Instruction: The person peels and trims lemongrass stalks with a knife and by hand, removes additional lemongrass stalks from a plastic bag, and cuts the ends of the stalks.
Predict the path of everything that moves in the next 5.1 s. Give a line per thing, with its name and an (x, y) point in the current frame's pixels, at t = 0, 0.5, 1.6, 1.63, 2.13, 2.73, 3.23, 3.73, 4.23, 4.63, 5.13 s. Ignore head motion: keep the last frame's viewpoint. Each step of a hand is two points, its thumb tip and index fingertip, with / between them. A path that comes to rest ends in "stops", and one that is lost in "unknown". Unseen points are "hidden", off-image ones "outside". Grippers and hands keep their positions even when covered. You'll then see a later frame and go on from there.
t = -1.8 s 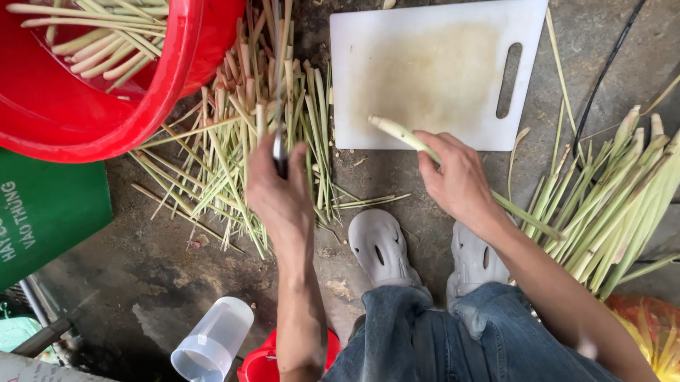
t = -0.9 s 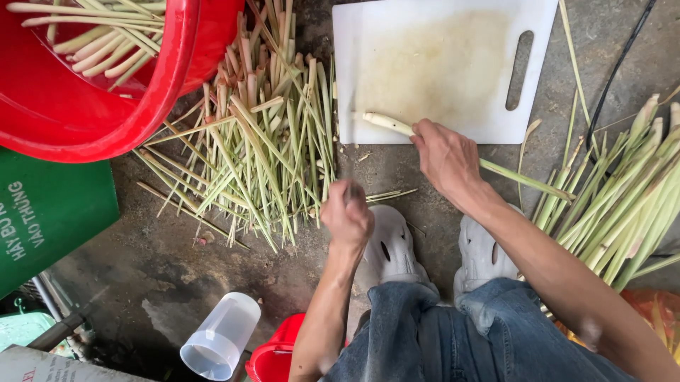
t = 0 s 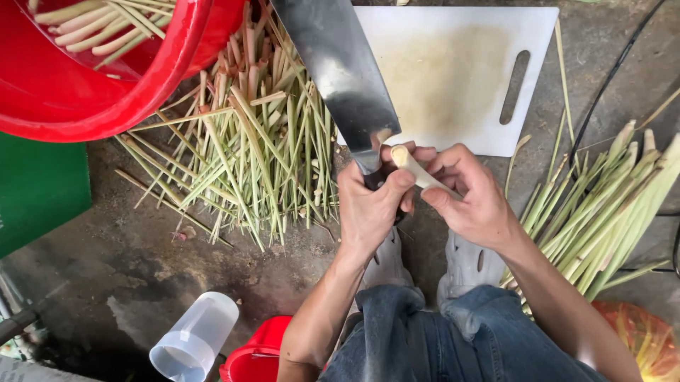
large steel knife with black handle: (345, 85) (317, 82) (243, 83) (195, 69) (333, 100) (317, 129) (370, 114) (420, 112) (353, 107) (375, 98) (376, 109)
slender pale lemongrass stalk: (441, 189) (423, 175) (324, 68) (281, 51) hidden hidden hidden hidden hidden hidden hidden
thick pale green lemongrass stalk: hidden hidden hidden hidden (634, 202) (661, 158) (530, 149) (548, 147) (465, 152) (463, 160) (463, 158)
left hand: (407, 163)/(412, 147) (382, 143)/(394, 147) (333, 185)/(326, 181) (305, 172)/(301, 161) (360, 199)/(369, 202) (316, 190)/(327, 203) (347, 180)/(362, 191) (373, 169)/(381, 175) (343, 180)/(355, 186) (360, 167)/(363, 177) (359, 171)/(356, 181)
right hand: (427, 187)/(429, 171) (435, 157)/(421, 173) (467, 144)/(441, 129) (472, 151)/(453, 138) (647, 182)/(669, 178) (603, 173)/(624, 127) (525, 140)/(531, 115) (538, 138)/(540, 125) (431, 141)/(439, 131) (429, 145)/(438, 147) (428, 138)/(436, 138)

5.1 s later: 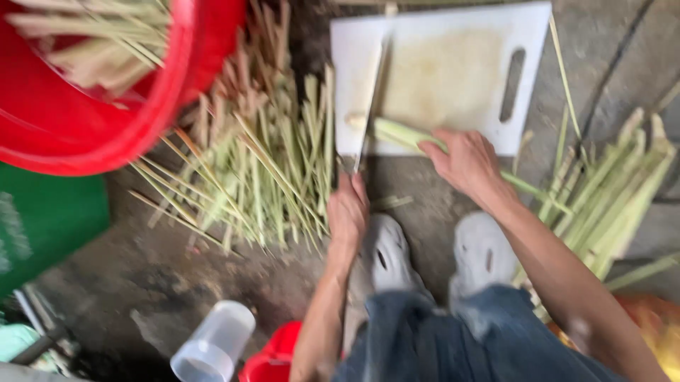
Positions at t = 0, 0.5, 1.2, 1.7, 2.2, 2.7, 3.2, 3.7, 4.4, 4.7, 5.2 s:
large steel knife with black handle: (370, 111) (308, 88) (328, 78) (340, 75) (327, 73) (295, 77) (337, 75) (335, 82) (334, 109) (352, 95) (333, 105)
thick pale green lemongrass stalk: (459, 157) (402, 183) (400, 170) (404, 171) (405, 170) (429, 161) (402, 172) (412, 168) (461, 154) (451, 162) (452, 158)
thin lemongrass outer sheath: hidden hidden hidden hidden hidden hidden hidden hidden (312, 142) (307, 144) (329, 159)
left hand: (356, 175)/(354, 184) (373, 151)/(375, 157) (394, 148)/(374, 137) (389, 150)/(386, 147) (372, 143)/(361, 135) (315, 135)/(295, 129) (394, 154)/(392, 150) (387, 159)/(386, 162) (330, 174)/(342, 176) (343, 172)/(349, 176) (340, 201)/(348, 194)
right hand: (423, 139)/(432, 138) (394, 171)/(388, 173) (397, 168)/(394, 135) (404, 168)/(402, 144) (413, 159)/(393, 151) (423, 159)/(418, 141) (400, 176)/(400, 163) (415, 165)/(410, 157) (444, 148)/(440, 150) (420, 145)/(426, 149) (420, 141)/(428, 148)

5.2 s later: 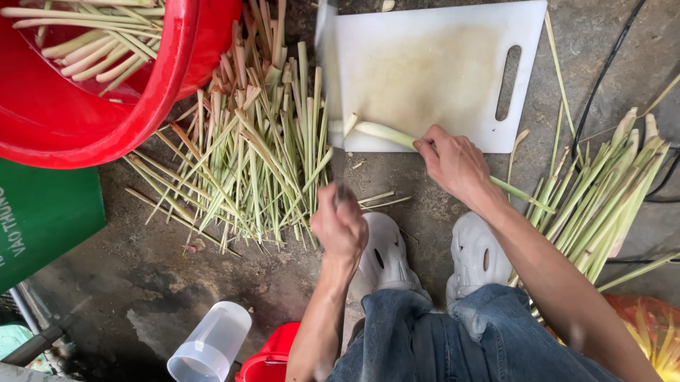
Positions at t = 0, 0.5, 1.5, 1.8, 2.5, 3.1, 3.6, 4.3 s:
large steel knife with black handle: (334, 106) (357, 117) (362, 114) (369, 98) (371, 104) (364, 141) (334, 73) (315, 78)
thick pale green lemongrass stalk: (452, 159) (452, 167) (443, 157) (444, 157) (446, 163) (454, 161) (444, 183) (430, 178)
left hand: (340, 201)/(348, 194) (349, 172)/(348, 180) (350, 182)/(352, 186) (356, 171)/(353, 168) (361, 180)/(353, 182) (354, 203)/(355, 211) (391, 127)/(394, 116) (376, 149)/(361, 132)
right hand: (420, 143)/(427, 150) (418, 141)/(423, 144) (418, 140)/(427, 138) (421, 140)/(429, 138) (421, 147)/(429, 140) (423, 142)/(428, 137) (431, 179)/(432, 169) (422, 172)/(410, 161)

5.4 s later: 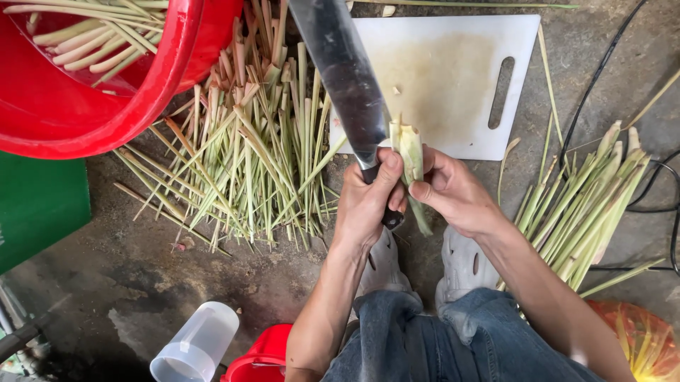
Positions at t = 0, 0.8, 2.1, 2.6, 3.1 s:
large steel knife with black handle: (348, 85) (332, 74) (359, 90) (370, 100) (364, 101)
thick pale green lemongrass stalk: (411, 170) (418, 186) (466, 168) (468, 149) (461, 147)
left hand: (394, 157)/(405, 168) (401, 142)/(400, 138) (346, 170)/(361, 175) (357, 176)/(362, 180) (350, 168)/(353, 175)
right hand: (408, 188)/(401, 175) (415, 173)/(415, 173) (421, 155)/(424, 145) (411, 138)/(415, 132) (411, 137)/(414, 131)

